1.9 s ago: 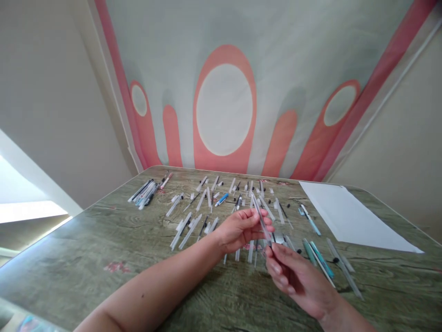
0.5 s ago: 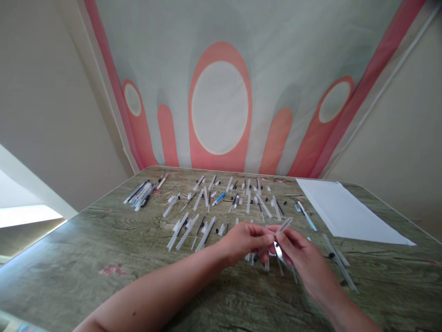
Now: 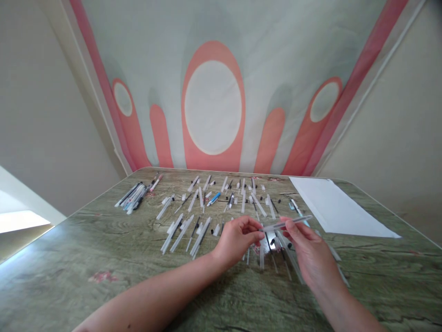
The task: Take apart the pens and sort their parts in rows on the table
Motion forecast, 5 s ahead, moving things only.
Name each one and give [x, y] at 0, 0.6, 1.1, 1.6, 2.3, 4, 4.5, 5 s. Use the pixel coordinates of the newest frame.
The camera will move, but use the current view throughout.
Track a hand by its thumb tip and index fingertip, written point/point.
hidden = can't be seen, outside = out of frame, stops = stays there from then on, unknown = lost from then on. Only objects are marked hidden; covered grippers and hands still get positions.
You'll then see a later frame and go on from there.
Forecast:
translucent pen barrel: [287, 223] [288, 234] [293, 234] [291, 232] [286, 232] [285, 234] [287, 232] [287, 230]
left hand: [266, 237]/[261, 232] [260, 238]/[259, 242] [260, 232]/[257, 242] [261, 232]/[259, 240] [259, 235]/[257, 242] [257, 237]/[256, 241] [256, 231]/[255, 238] [258, 231]/[256, 238]
right hand: [288, 225]/[283, 220] [290, 227]/[286, 245] [288, 227]/[290, 248] [288, 225]/[289, 244] [285, 227]/[287, 247] unknown

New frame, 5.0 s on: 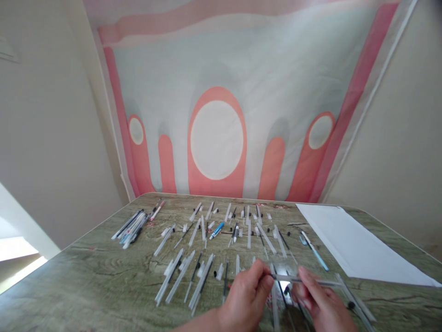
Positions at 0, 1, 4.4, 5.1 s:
left hand: [272, 280]/[270, 288] [269, 273]/[267, 290] [273, 273]/[269, 273] [268, 273]/[269, 270]

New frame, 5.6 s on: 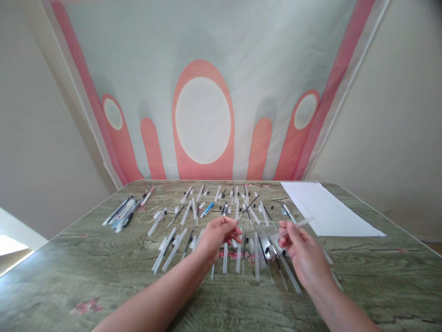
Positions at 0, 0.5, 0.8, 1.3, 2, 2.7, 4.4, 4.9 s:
translucent pen barrel: [293, 228] [273, 230] [271, 232] [273, 194] [263, 194] [259, 196] stops
thin black ink refill: [247, 207] [268, 232] [268, 227] [276, 199] hidden hidden hidden hidden
left hand: [237, 222]/[237, 228] [265, 253]/[261, 258] [269, 258]/[264, 262] [275, 279]/[272, 274] [278, 284]/[273, 283] [268, 265]/[269, 264] unknown
right hand: [291, 227]/[283, 226] [271, 235]/[270, 224] [268, 237]/[262, 242] [267, 190]/[267, 190] [259, 190]/[261, 189] [256, 189]/[256, 188] unknown

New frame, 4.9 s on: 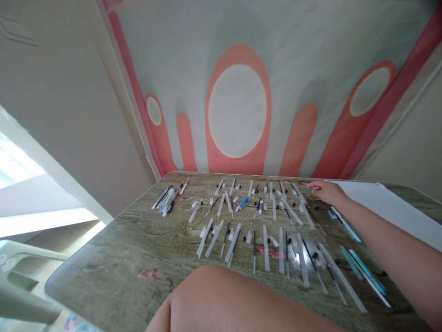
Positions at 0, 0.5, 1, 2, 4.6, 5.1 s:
translucent pen with black end: hidden hidden hidden hidden [180, 179] [317, 234]
right hand: [311, 189]/[311, 187] [306, 188]/[305, 186] stops

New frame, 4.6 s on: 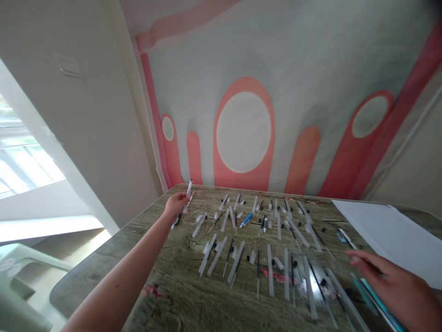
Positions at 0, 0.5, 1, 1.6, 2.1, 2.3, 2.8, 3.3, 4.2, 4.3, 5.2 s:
translucent pen with black end: [189, 192] [323, 257] [331, 268] [328, 267] [330, 268] [328, 265] [329, 268] [334, 259] [327, 240] [327, 239] [379, 230]
translucent pen cap: hidden hidden hidden hidden hidden hidden hidden [316, 265] [289, 239] [288, 240] hidden
left hand: [194, 200]/[192, 200] [334, 270]/[334, 285] [339, 281]/[334, 292] [327, 280]/[329, 272] [333, 281]/[338, 281] [336, 281]/[338, 295] [330, 283]/[331, 274] [329, 268]/[331, 283] [300, 247]/[291, 239] [299, 247]/[290, 240] [333, 204]/[327, 201]

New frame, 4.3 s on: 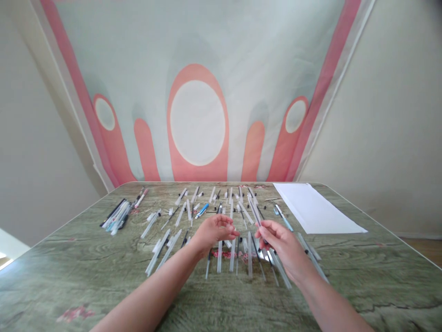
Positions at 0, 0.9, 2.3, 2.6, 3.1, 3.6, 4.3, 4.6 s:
translucent pen with black end: [256, 217] [289, 203] [240, 258] [242, 247] [241, 242] [242, 244] [244, 241] [257, 237]
translucent pen cap: [230, 224] hidden [259, 196] stops
left hand: [236, 228]/[232, 223] [270, 188]/[267, 187] [248, 244]/[247, 244] [240, 234]/[237, 235] [227, 219]/[226, 221] [226, 226]/[228, 230] [222, 222]/[224, 228] [237, 232]/[233, 240]
right hand: [263, 227]/[257, 226] [292, 211]/[288, 210] [257, 232]/[252, 233] [245, 244]/[239, 251] [246, 244]/[239, 255] [246, 244]/[241, 253] [248, 246]/[246, 248] [248, 242]/[249, 242]

